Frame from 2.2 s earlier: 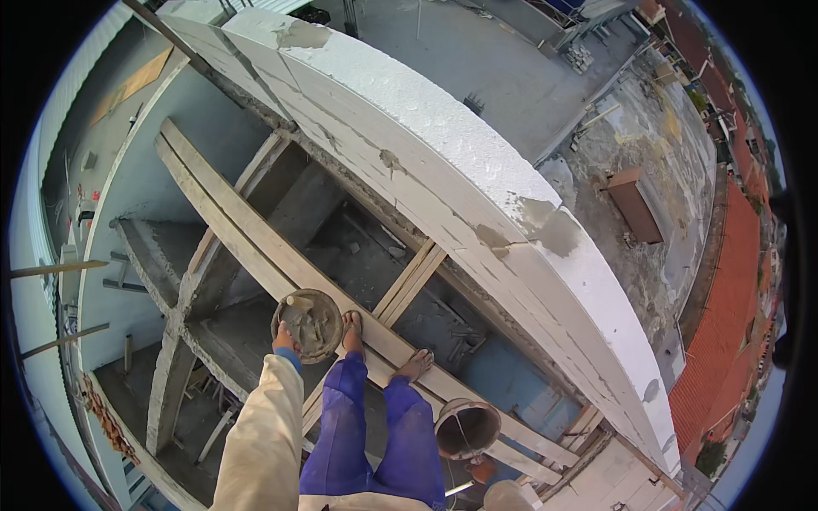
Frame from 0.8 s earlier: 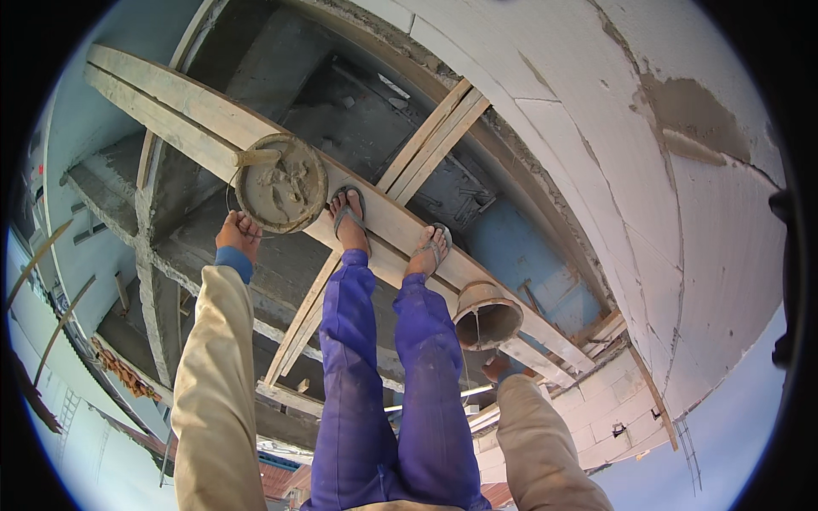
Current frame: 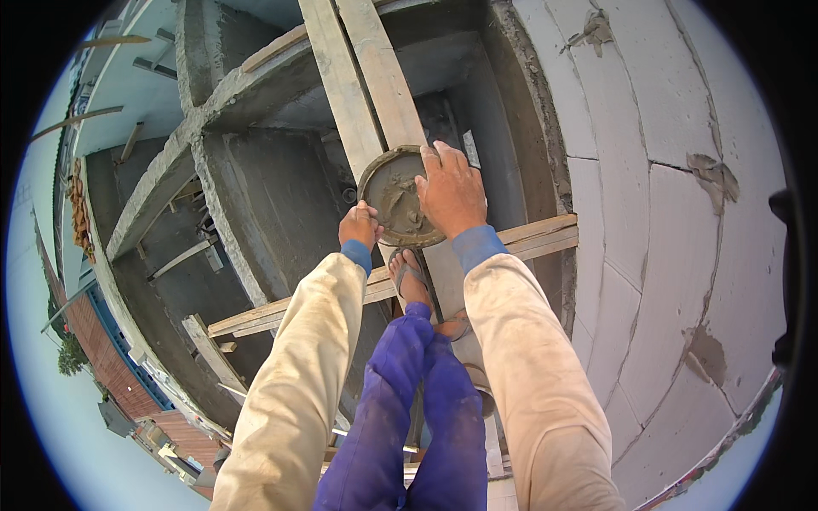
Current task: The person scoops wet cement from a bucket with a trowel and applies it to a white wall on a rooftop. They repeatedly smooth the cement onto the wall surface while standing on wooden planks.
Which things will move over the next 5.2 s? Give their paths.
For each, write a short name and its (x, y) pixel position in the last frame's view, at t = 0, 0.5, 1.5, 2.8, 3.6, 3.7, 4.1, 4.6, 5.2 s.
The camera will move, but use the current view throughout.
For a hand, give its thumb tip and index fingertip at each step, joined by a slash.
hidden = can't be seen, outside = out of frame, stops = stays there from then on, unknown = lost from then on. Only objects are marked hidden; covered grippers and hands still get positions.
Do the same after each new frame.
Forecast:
wooden-handled trowel: (412, 189) (437, 203) (412, 199) (442, 227) (484, 119) (578, 60) (458, 192) (430, 220) (657, 33)
left hand: (360, 201)/(372, 213) (383, 203)/(395, 223) (412, 388)/(398, 376) (403, 406)/(393, 394) (392, 393)/(380, 382) (391, 394)/(380, 384) (403, 397)/(391, 389) (407, 400)/(394, 393) (400, 386)/(387, 380)
right hand: (422, 174)/(429, 150) (447, 233)/(457, 225) (425, 199)/(413, 207) (453, 255)/(469, 252) (509, 122)/(512, 134) (581, 82)/(591, 94) (489, 220)/(489, 206) (449, 251)/(458, 237) (678, 70)/(682, 97)

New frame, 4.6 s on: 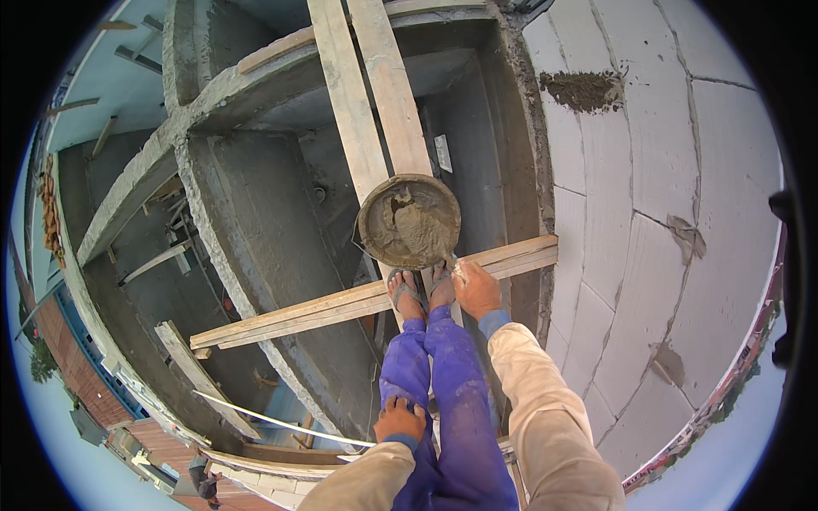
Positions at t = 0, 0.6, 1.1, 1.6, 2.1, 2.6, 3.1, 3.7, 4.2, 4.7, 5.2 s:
wooden-handled trowel: (437, 248) (669, 123) (432, 224) (435, 246) (587, 139) (443, 216) (436, 249) (650, 189) (427, 235) (433, 246) (576, 214)
right hand: (454, 277)/(461, 264) (679, 154)/(675, 172) (445, 242)/(448, 231) (452, 271)/(460, 257) (591, 162)/(595, 169) (457, 228)/(459, 219) (455, 277)/(464, 261) (659, 230)/(664, 226) (439, 255)/(444, 244) (463, 264)/(459, 264) (584, 251)/(593, 241)

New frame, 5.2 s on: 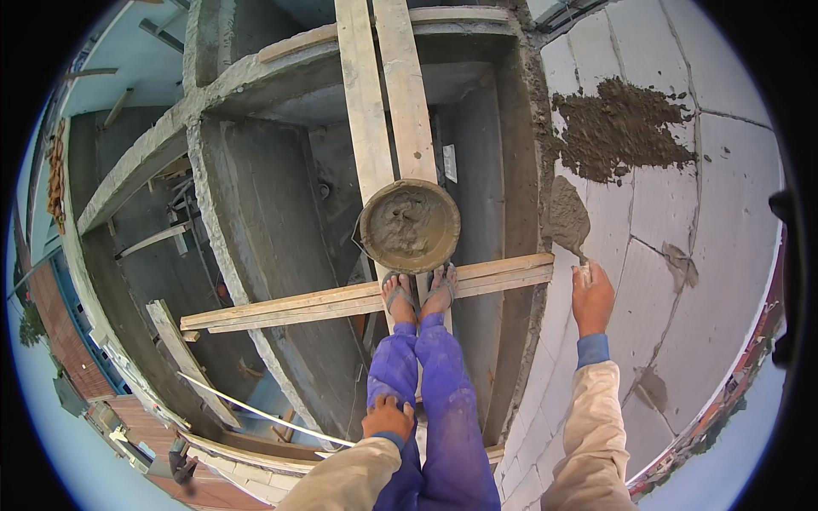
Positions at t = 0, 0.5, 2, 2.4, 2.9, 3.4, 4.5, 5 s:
wooden-handled trowel: (574, 234) (428, 243) (436, 246) (449, 206) (610, 163) (425, 236) (535, 227) (430, 255)
right hand: (578, 271)/(588, 262) (440, 267)/(447, 256) (444, 272)/(451, 261) (493, 228)/(489, 213) (617, 203)/(626, 193) (437, 257)/(442, 247) (557, 265)/(563, 248) (443, 280)/(449, 269)

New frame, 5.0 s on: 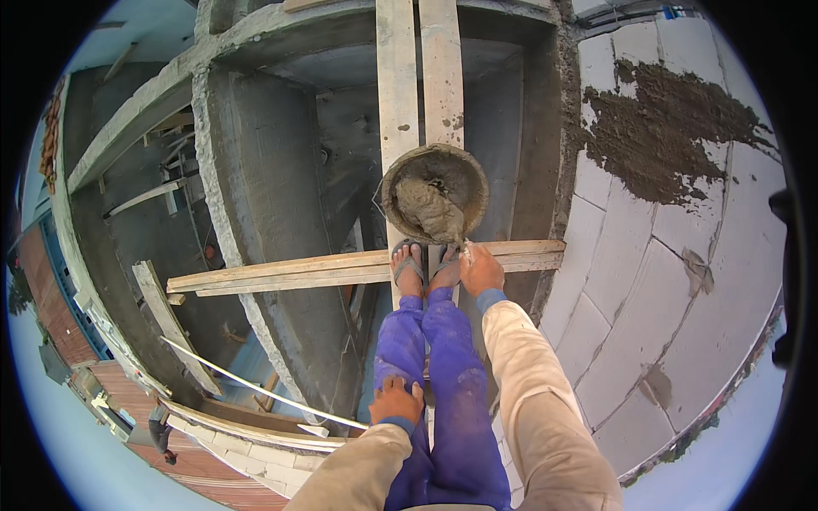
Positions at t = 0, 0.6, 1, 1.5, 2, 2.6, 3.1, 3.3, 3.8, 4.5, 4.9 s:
wooden-handled trowel: (450, 227) (675, 188) (644, 226) (444, 213) (462, 226) (542, 233) (449, 226) (445, 233) (625, 249) (451, 209) (475, 243)
right hand: (462, 255)/(467, 244) (691, 210)/(679, 215) (641, 274)/(651, 259) (455, 238)/(461, 229) (489, 250)/(491, 241) (553, 261)/(560, 251) (456, 252)/(463, 240) (458, 266)/(467, 254) (614, 272)/(612, 273) (461, 230)/(467, 220) (496, 270)/(502, 258)

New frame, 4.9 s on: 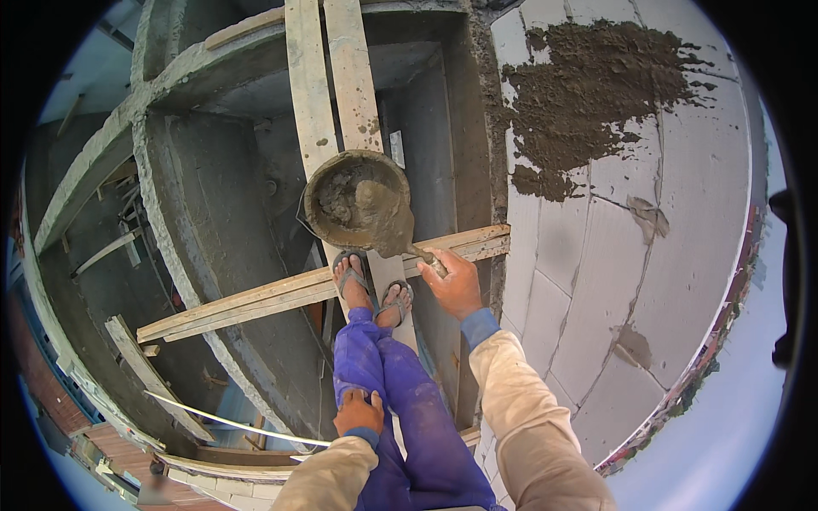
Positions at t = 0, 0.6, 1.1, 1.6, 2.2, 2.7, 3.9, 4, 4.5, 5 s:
bucket of wet cement: (355, 199) (355, 199) (355, 199) (355, 199) (355, 199) (355, 199) (387, 226) (391, 226) (389, 254) (447, 319)
wooden-handled trowel: (400, 240) (548, 219) (375, 218) (430, 251) (542, 255) (349, 213) (417, 262) (420, 260) (534, 213) (539, 301)
left hand: (374, 395)/(360, 394) (377, 392)/(362, 390) (380, 394)/(366, 395) (371, 391)/(356, 391) (342, 304)/(326, 296) (323, 225)/(312, 222) (360, 274)/(345, 237) (361, 276)/(345, 241) (354, 308)/(336, 269) (408, 367)/(387, 303)
right hand: (426, 263)/(432, 249) (558, 259)/(563, 247) (389, 236)/(395, 228) (464, 273)/(464, 266) (547, 296)/(549, 282) (368, 224)/(376, 220) (435, 288)/(442, 277) (439, 290)/(446, 277) (566, 227)/(554, 231) (554, 341)/(557, 322)

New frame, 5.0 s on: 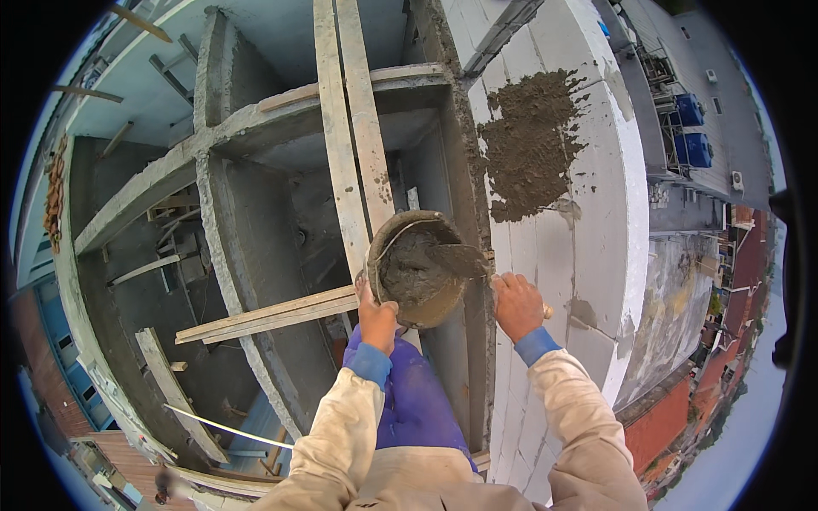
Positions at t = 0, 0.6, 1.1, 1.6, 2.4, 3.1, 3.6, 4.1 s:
bucket of wet cement: (415, 270) (395, 257) (386, 309) (439, 285) (343, 322) (444, 299) (368, 328) (433, 340)
wooden-handled trowel: (479, 267) (429, 278) (604, 231) (460, 308) (599, 176) (449, 323) (490, 286) (521, 318)
left hand: (396, 307)/(385, 272) (367, 306)/(356, 270) (355, 343)/(348, 306) (388, 327)/(383, 281) (316, 357)/(308, 326) (391, 334)/(388, 292) (330, 357)/(323, 326) (391, 358)/(384, 317)
right hand: (494, 294)/(496, 282) (454, 306)/(460, 283) (611, 265)/(614, 262) (475, 344)/(483, 324) (599, 208)/(605, 203) (464, 357)/(471, 336) (515, 289)/(510, 295) (533, 352)/(536, 332)

